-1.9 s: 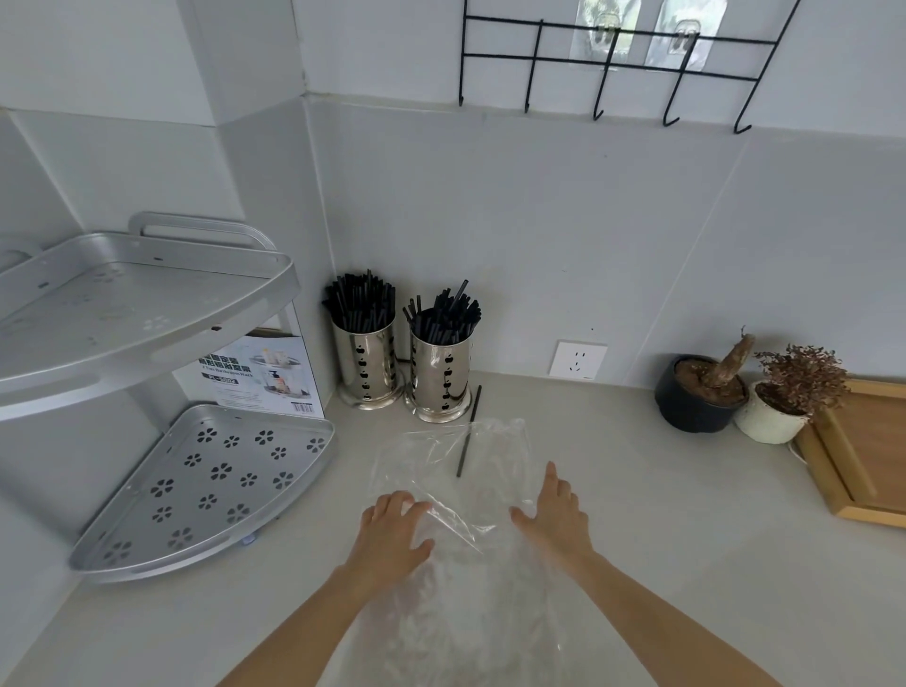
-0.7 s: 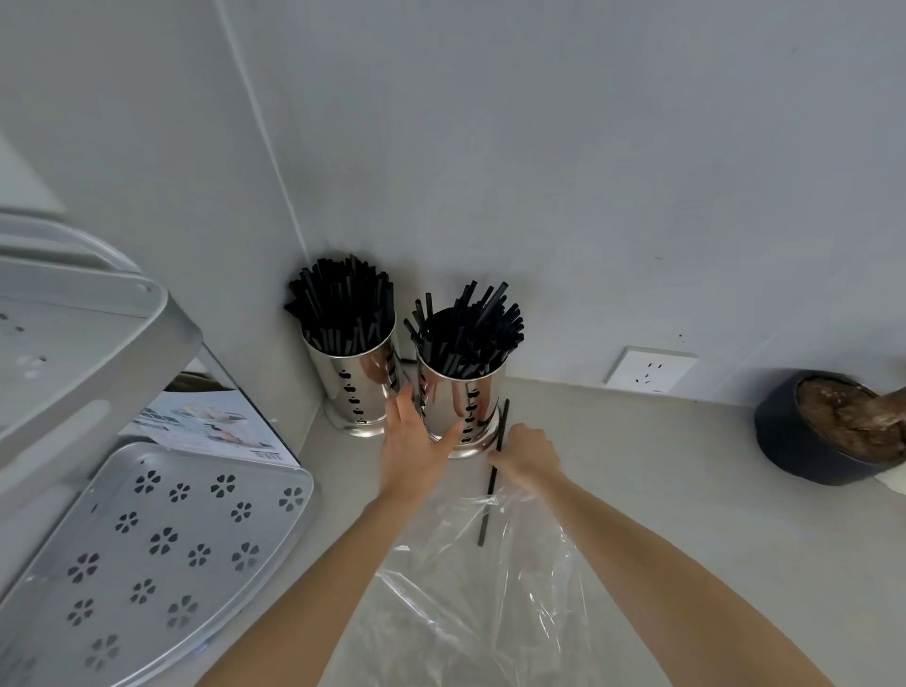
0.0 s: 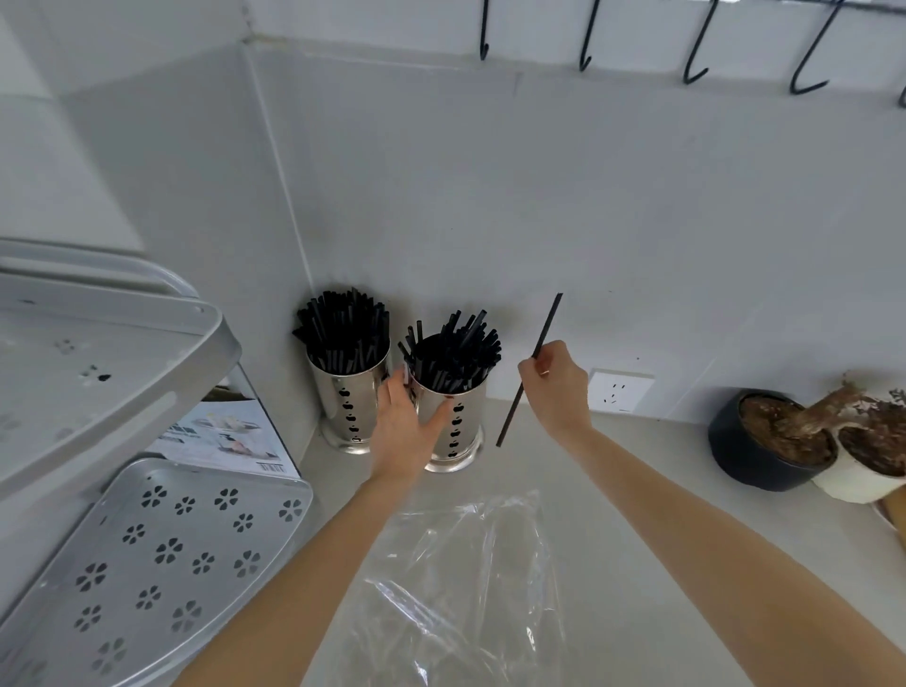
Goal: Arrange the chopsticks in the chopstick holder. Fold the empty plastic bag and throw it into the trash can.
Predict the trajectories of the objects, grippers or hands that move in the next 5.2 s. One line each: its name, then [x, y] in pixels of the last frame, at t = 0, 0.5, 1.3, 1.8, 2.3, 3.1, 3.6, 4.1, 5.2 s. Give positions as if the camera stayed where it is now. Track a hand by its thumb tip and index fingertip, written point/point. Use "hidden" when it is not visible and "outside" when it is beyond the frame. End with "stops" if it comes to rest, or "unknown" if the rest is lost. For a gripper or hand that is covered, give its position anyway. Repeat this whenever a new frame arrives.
single black chopstick: [529, 368] [491, 249] hidden hidden hidden hidden hidden hidden hidden
clear plastic bag: [456, 598] [456, 598] [456, 598] [456, 598] [456, 598] [456, 598] [456, 598] [456, 598] [504, 635]
left hand: [453, 398]/[408, 366] [454, 393]/[402, 351] [459, 354]/[382, 299] [424, 322]/[435, 316] [424, 331]/[426, 302] [428, 339]/[415, 300] [389, 445]/[388, 410] [362, 611]/[332, 590] [395, 644]/[391, 566]
right hand: [530, 360]/[531, 362] [481, 261]/[483, 256] [506, 324]/[507, 322] [449, 310]/[428, 309] [452, 320]/[452, 285] [465, 341]/[465, 300] [519, 442]/[523, 394] [554, 603]/[570, 566] [641, 588]/[634, 592]

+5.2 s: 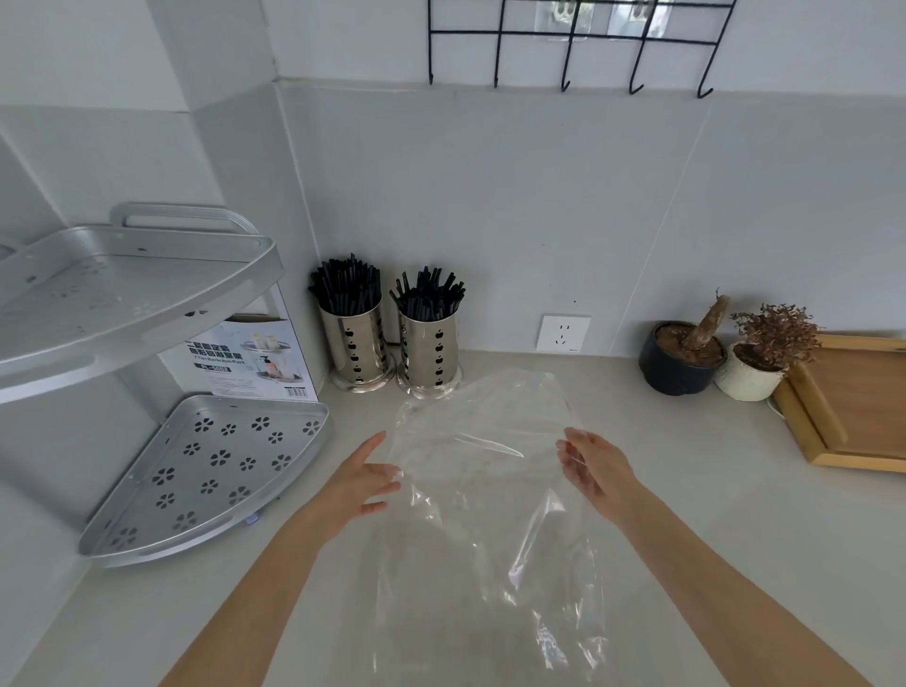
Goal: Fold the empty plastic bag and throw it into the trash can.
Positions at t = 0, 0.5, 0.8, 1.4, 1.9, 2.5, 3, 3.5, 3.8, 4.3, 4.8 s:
clear plastic bag: [486, 524] [457, 485] [459, 472] [442, 437] [447, 439] [468, 391] [468, 400] [460, 406] [460, 400] [476, 409] [475, 436]
left hand: [396, 474]/[391, 433] [361, 426]/[358, 378] [364, 409]/[382, 376] [381, 369]/[388, 364] [431, 346]/[439, 341] [408, 366]/[357, 350] [424, 405]/[431, 411] [413, 396]/[419, 397] [406, 393]/[415, 390] [401, 405]/[423, 376] [383, 368]/[421, 393]
right hand: [566, 429]/[562, 433] [552, 440]/[576, 398] [561, 417]/[563, 391] [562, 404]/[550, 402] [498, 402]/[486, 374] [517, 376]/[511, 368] [524, 384]/[517, 373] [521, 383]/[512, 381] [532, 388]/[522, 383] [544, 385]/[541, 384] [552, 375]/[531, 387]

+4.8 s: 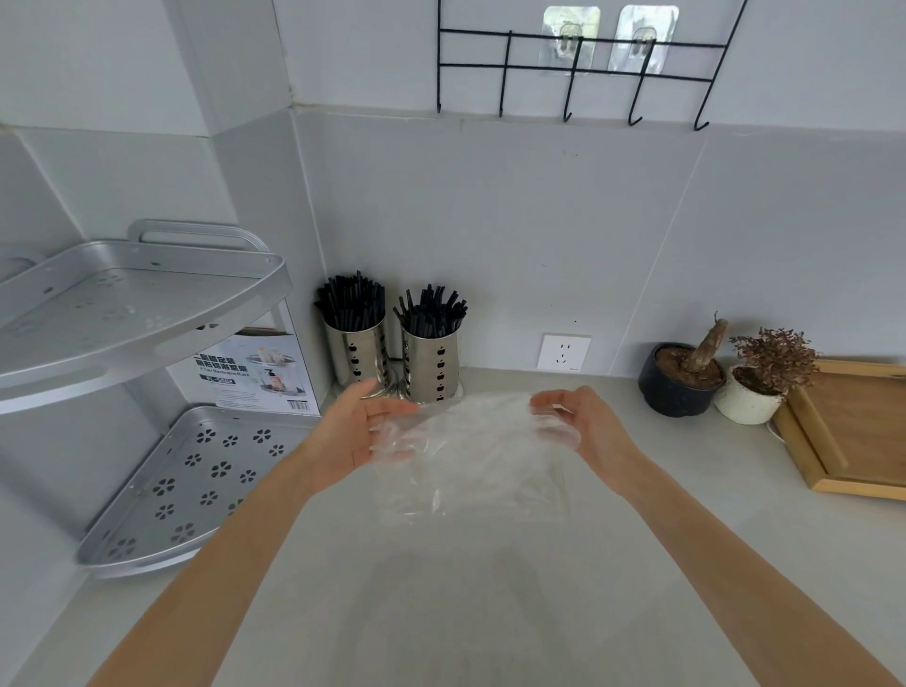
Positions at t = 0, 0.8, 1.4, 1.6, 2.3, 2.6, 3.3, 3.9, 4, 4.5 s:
clear plastic bag: [474, 453] [465, 447] [445, 445] [438, 454] [316, 563] [250, 669] outside outside outside outside
left hand: [385, 384]/[422, 410] [404, 424]/[414, 403] [383, 415]/[394, 406] [379, 420]/[385, 412] [255, 615]/[220, 567] outside outside outside outside outside
right hand: [551, 395]/[530, 406] [512, 438]/[509, 418] [492, 433]/[501, 420] [483, 441]/[492, 428] [360, 534]/[362, 514] [297, 617]/[293, 593] outside outside outside outside

